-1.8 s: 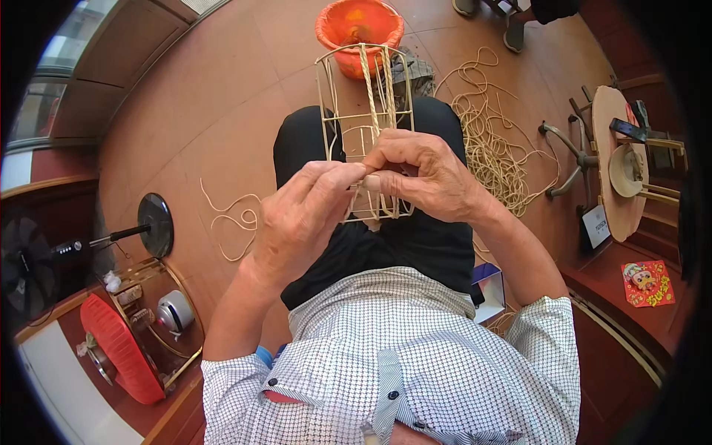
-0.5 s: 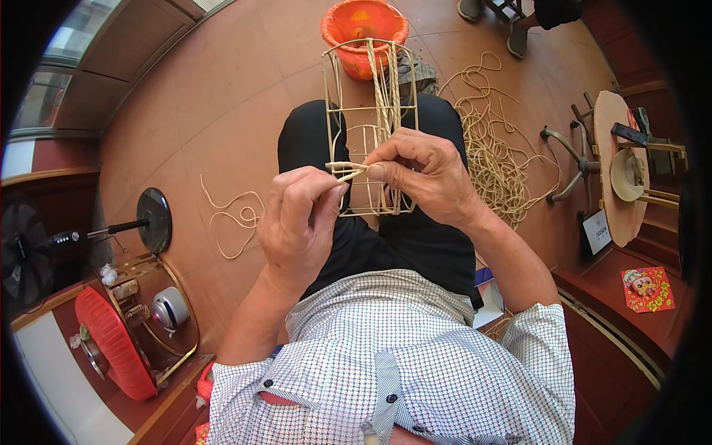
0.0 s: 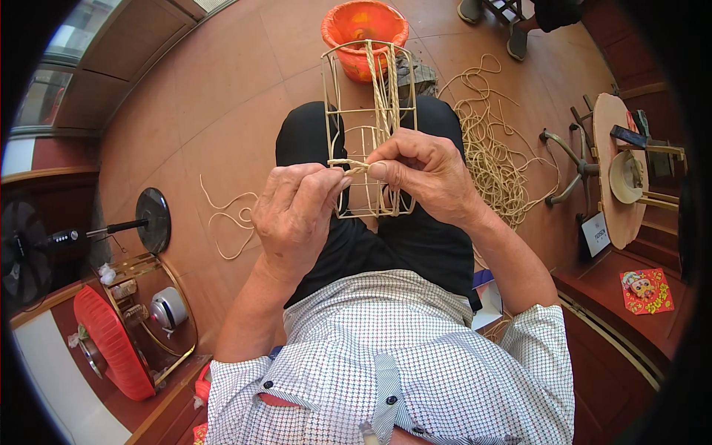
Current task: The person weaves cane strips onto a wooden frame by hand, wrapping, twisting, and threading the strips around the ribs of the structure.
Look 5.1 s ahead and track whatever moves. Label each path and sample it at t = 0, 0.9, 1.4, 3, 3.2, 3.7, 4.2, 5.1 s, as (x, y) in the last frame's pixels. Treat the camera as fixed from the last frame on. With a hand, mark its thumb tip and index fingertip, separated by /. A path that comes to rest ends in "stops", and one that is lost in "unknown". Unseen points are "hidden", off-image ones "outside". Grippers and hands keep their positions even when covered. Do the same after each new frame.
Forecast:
left hand: (340, 177)/(335, 173) (342, 165)/(347, 175) (341, 163)/(347, 181) (345, 173)/(352, 160) (346, 181)/(348, 167) (353, 186)/(350, 177) (354, 184)/(352, 176) (350, 180)/(345, 174)

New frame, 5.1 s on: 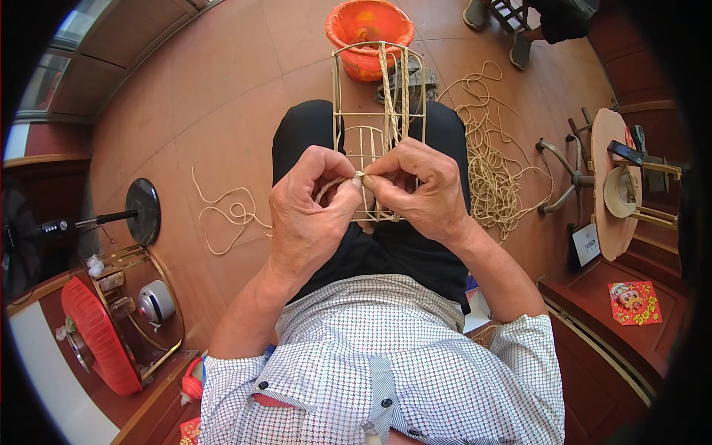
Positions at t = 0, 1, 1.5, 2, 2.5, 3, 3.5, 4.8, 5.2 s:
twisted tan cane strip: (356, 177) (359, 179) (365, 178) (366, 180) (360, 179) (354, 184) (350, 178) (347, 183) (342, 193)
left hand: (350, 183)/(345, 177) (358, 183)/(354, 176) (356, 179)/(357, 177) (349, 178)/(356, 166) (350, 156)/(358, 155) (345, 186)/(352, 205) (345, 192)/(342, 191) (334, 185)/(340, 171) (331, 204)/(343, 194)
right hand: (375, 179)/(375, 177) (370, 180)/(373, 173) (364, 193)/(373, 177) (370, 193)/(382, 182) (373, 182)/(371, 181) (371, 182)/(370, 183) (368, 173)/(367, 183) (365, 182)/(364, 181) (355, 193)/(353, 187)

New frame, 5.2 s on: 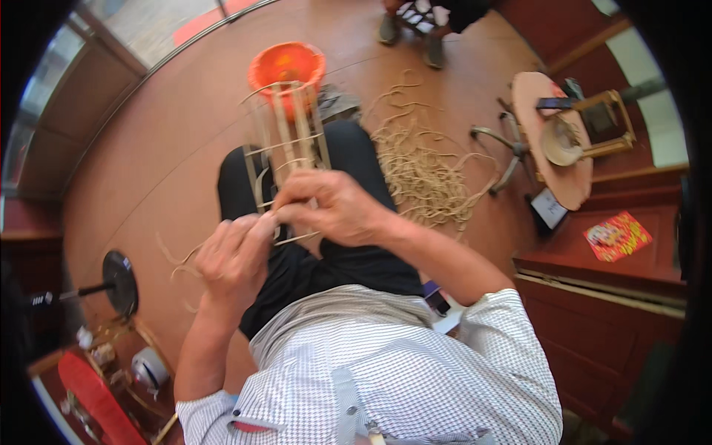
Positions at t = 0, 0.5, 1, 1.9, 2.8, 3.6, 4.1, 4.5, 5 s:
twisted tan cane strip: (273, 217) (262, 232) (263, 235) (266, 236) (273, 241) (279, 231) (271, 235) (288, 226) (272, 224)
left hand: (266, 228)/(272, 216) (254, 236)/(255, 243) (260, 244)/(257, 228) (257, 244)/(254, 243) (266, 248)/(264, 247) (264, 244)/(268, 230) (255, 240)/(262, 232) (276, 232)/(276, 229) (251, 229)/(250, 227)
right hand: (283, 215)/(282, 210) (272, 236)/(271, 227) (278, 231)/(283, 226) (276, 238)/(279, 230) (280, 245)/(285, 235) (285, 234)/(289, 227) (279, 241)/(284, 229) (302, 228)/(294, 216) (300, 221)/(302, 219)

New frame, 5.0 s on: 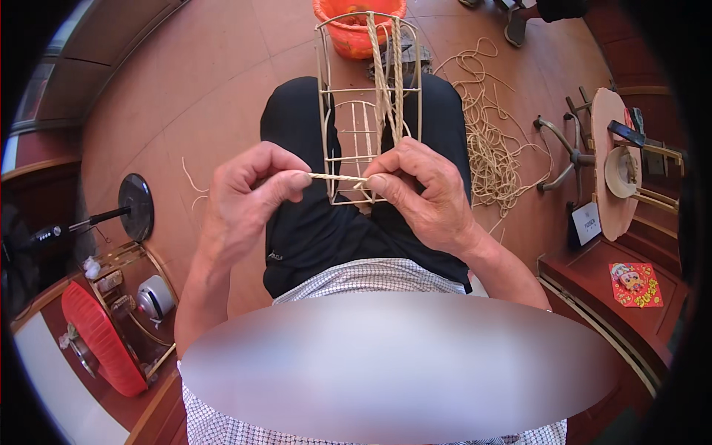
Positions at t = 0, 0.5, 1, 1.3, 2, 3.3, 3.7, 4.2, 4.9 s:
twisted tan cane strip: (334, 177) (293, 175) (302, 189) (347, 178) (355, 182) (366, 179) stops
left hand: (307, 179)/(304, 174) (221, 161)/(228, 158) (208, 176)/(206, 158) (340, 186)/(337, 167) (349, 193)/(336, 194) (358, 186)/(358, 180) (357, 187)/(357, 184) (354, 185)/(366, 184) (363, 184)/(360, 185)

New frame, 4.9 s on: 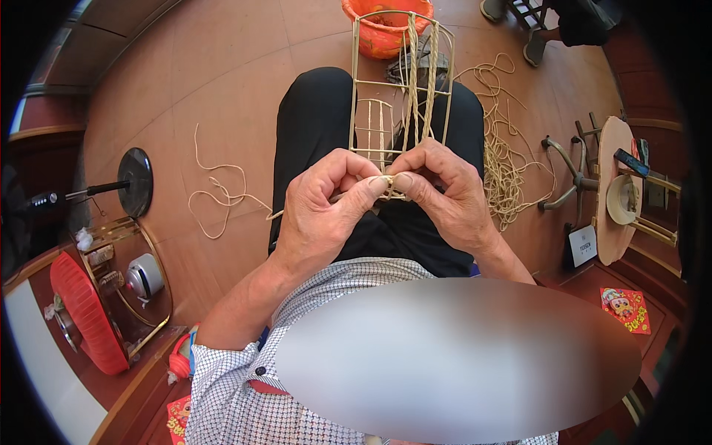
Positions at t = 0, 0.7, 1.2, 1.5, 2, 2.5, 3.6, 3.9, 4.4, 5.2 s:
cylindrical ribbed basket frame: (400, 102) (400, 104) (400, 104) (401, 104) (399, 104) (391, 109) (391, 80) (392, 82) (389, 87) (392, 101)
twisted tan cane strip: (385, 178) (376, 194) (372, 192) (369, 196) (374, 203) (348, 211) (343, 133) (340, 176) (334, 208) (334, 183)
left hand: (381, 180)/(376, 182) (371, 183)/(376, 208) (350, 203)/(354, 193) (365, 179)/(369, 198) (372, 214)/(370, 222) (381, 211)/(375, 213) (383, 112)/(378, 115) (372, 152)/(380, 143) (360, 204)/(372, 185) (369, 174)/(383, 163)
right hand: (395, 179)/(395, 176) (385, 193)/(383, 182) (379, 193)/(384, 183) (380, 196)/(384, 186) (390, 207)/(392, 193) (423, 186)/(429, 183) (436, 65)/(424, 99) (442, 89)/(429, 109) (424, 153)/(427, 161) (434, 50)/(425, 72)

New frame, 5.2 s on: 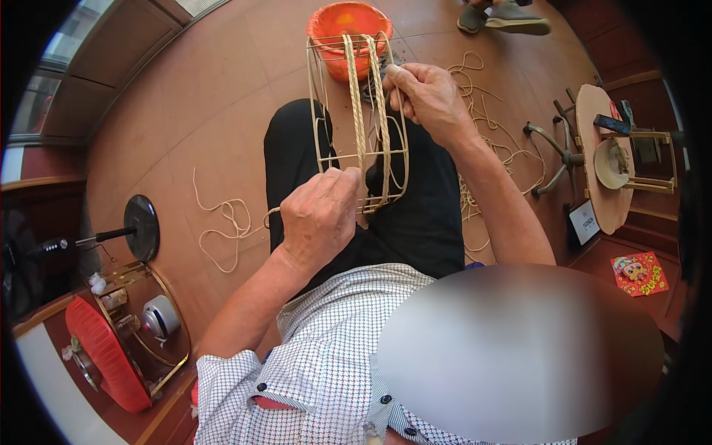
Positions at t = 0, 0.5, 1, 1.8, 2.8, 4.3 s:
cylindrical ribbed basket frame: (357, 120) (357, 122) (356, 115) (355, 139) (355, 138) (354, 145)
twisted tan cane strip: (317, 202) (320, 233) (324, 224) (315, 186) (318, 186) (309, 222)
left hand: (348, 190)/(357, 177) (345, 222)/(354, 205) (349, 213)/(357, 198) (343, 166)/(350, 154) (345, 171)/(352, 160) (330, 233)/(346, 221)
right hand: (386, 66)/(384, 88) (406, 180)/(405, 182) (397, 169)/(400, 173) (397, 92)/(394, 102) (355, 118)/(368, 104) (372, 232)/(359, 210)

